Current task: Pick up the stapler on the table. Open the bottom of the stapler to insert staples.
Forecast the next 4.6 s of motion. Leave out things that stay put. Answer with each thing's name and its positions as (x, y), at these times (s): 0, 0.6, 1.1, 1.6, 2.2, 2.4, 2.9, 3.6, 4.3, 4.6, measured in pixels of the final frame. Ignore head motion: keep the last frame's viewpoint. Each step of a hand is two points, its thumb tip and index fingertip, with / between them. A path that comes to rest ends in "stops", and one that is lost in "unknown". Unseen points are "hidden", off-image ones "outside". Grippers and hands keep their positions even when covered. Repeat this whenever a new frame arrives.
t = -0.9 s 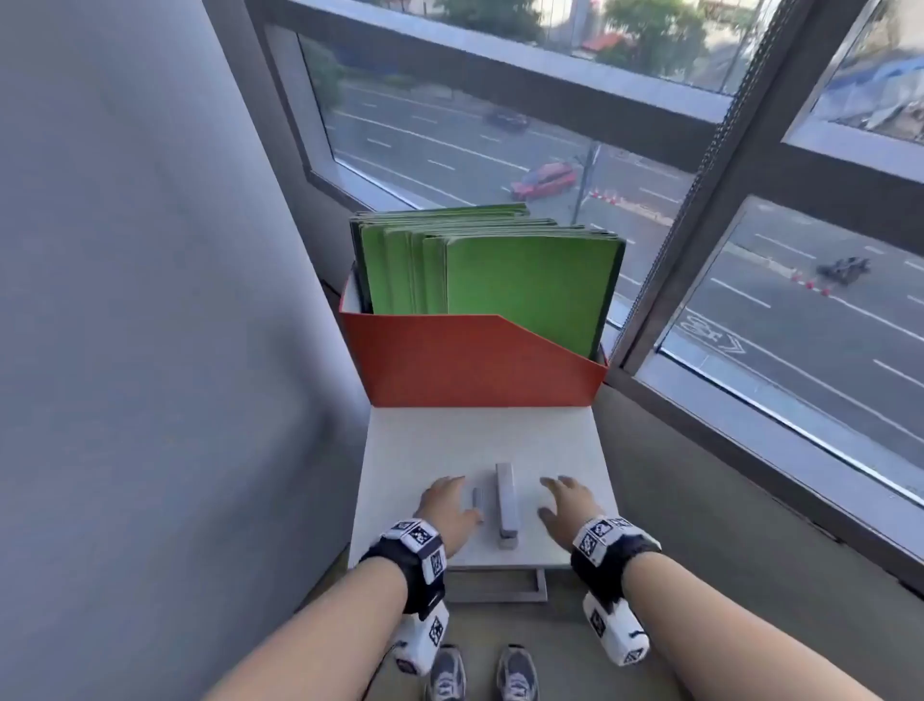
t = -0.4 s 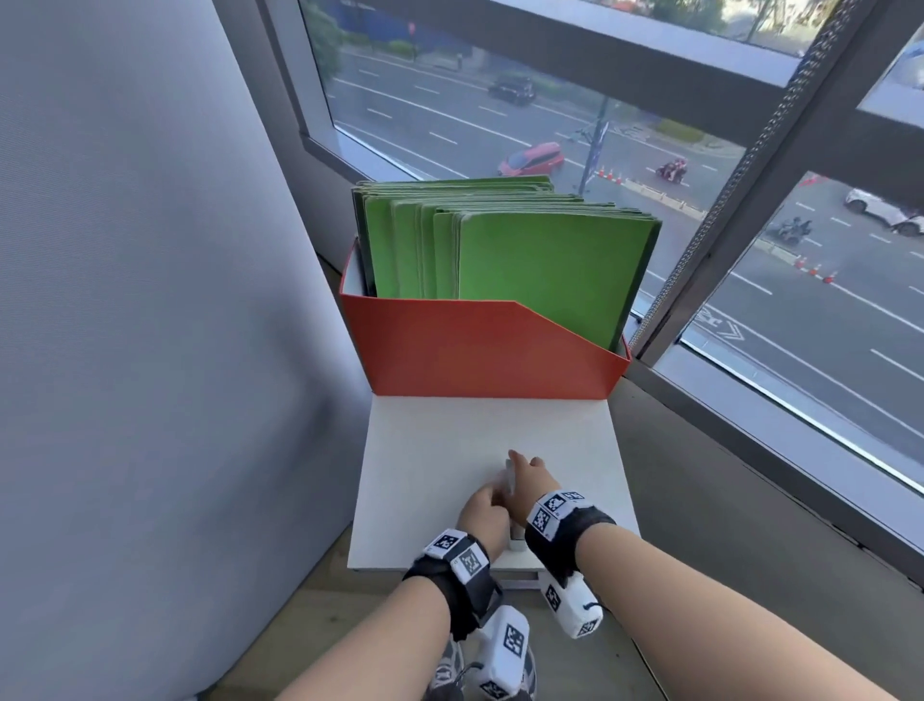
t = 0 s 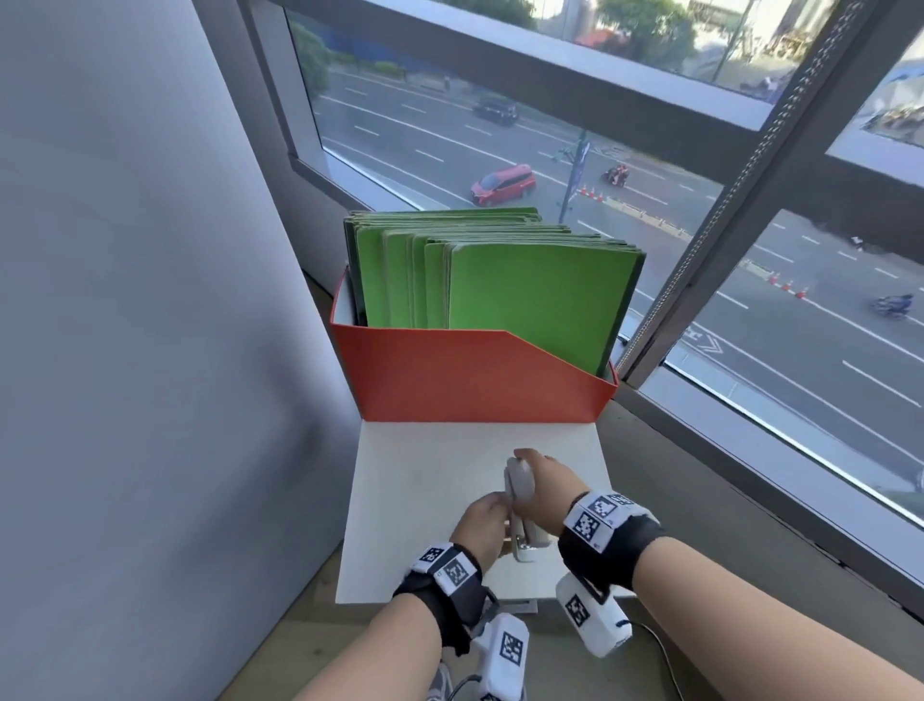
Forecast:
grey stapler: (521, 509) (527, 491) (512, 487) (505, 494) (445, 479) (423, 478) (426, 472) (505, 463) (502, 470) (498, 468)
strip of staples: (478, 532) (478, 532) (478, 532) (478, 532) (478, 532) (478, 532) (490, 512) (511, 479) (508, 488) (505, 494)
left hand: (510, 501)/(531, 503) (524, 477)/(546, 477) (503, 494)/(528, 490) (493, 507)/(525, 503) (447, 465)/(460, 468) (423, 465)/(435, 471) (425, 463)/(436, 467) (504, 451)/(515, 456) (500, 454)/(514, 459) (495, 454)/(507, 460)
right hand: (512, 485)/(519, 449) (518, 487)/(529, 440) (529, 420)/(533, 423) (504, 405)/(522, 416) (481, 444)/(482, 436) (467, 530)/(473, 490) (482, 522)/(482, 510) (516, 464)/(522, 459) (509, 468)/(511, 461) (508, 481)/(509, 471)

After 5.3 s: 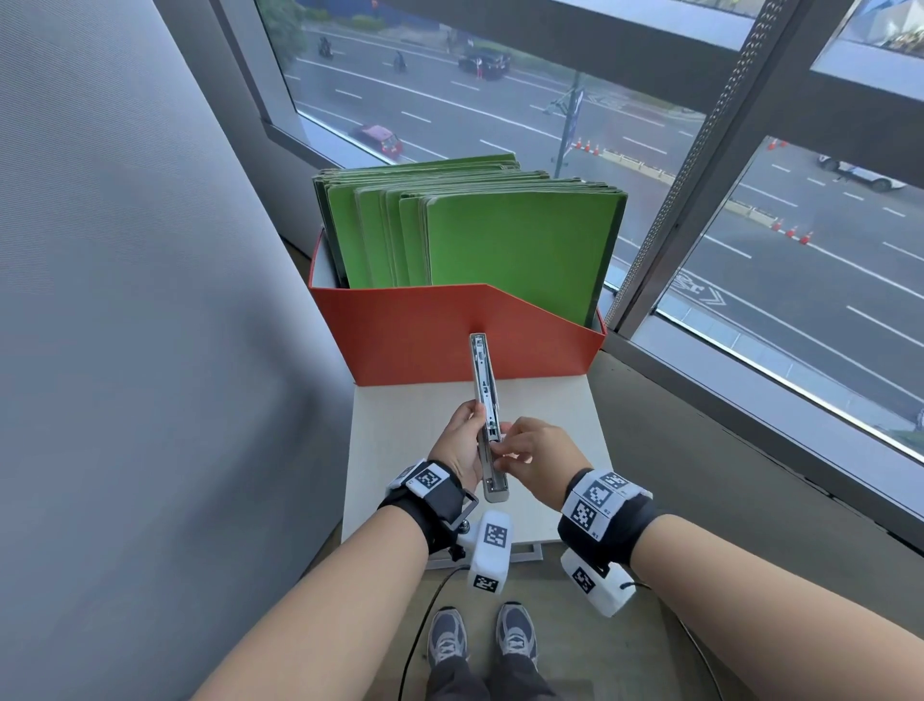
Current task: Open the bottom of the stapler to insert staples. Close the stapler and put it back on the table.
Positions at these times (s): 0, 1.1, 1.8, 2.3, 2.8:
grey stapler: (488, 416) (483, 417) (488, 444) (481, 432) (478, 431)
right hand: (497, 459)/(490, 451) (479, 349)/(483, 349) (493, 437)/(486, 427) (484, 441)/(492, 453) (476, 445)/(484, 454)

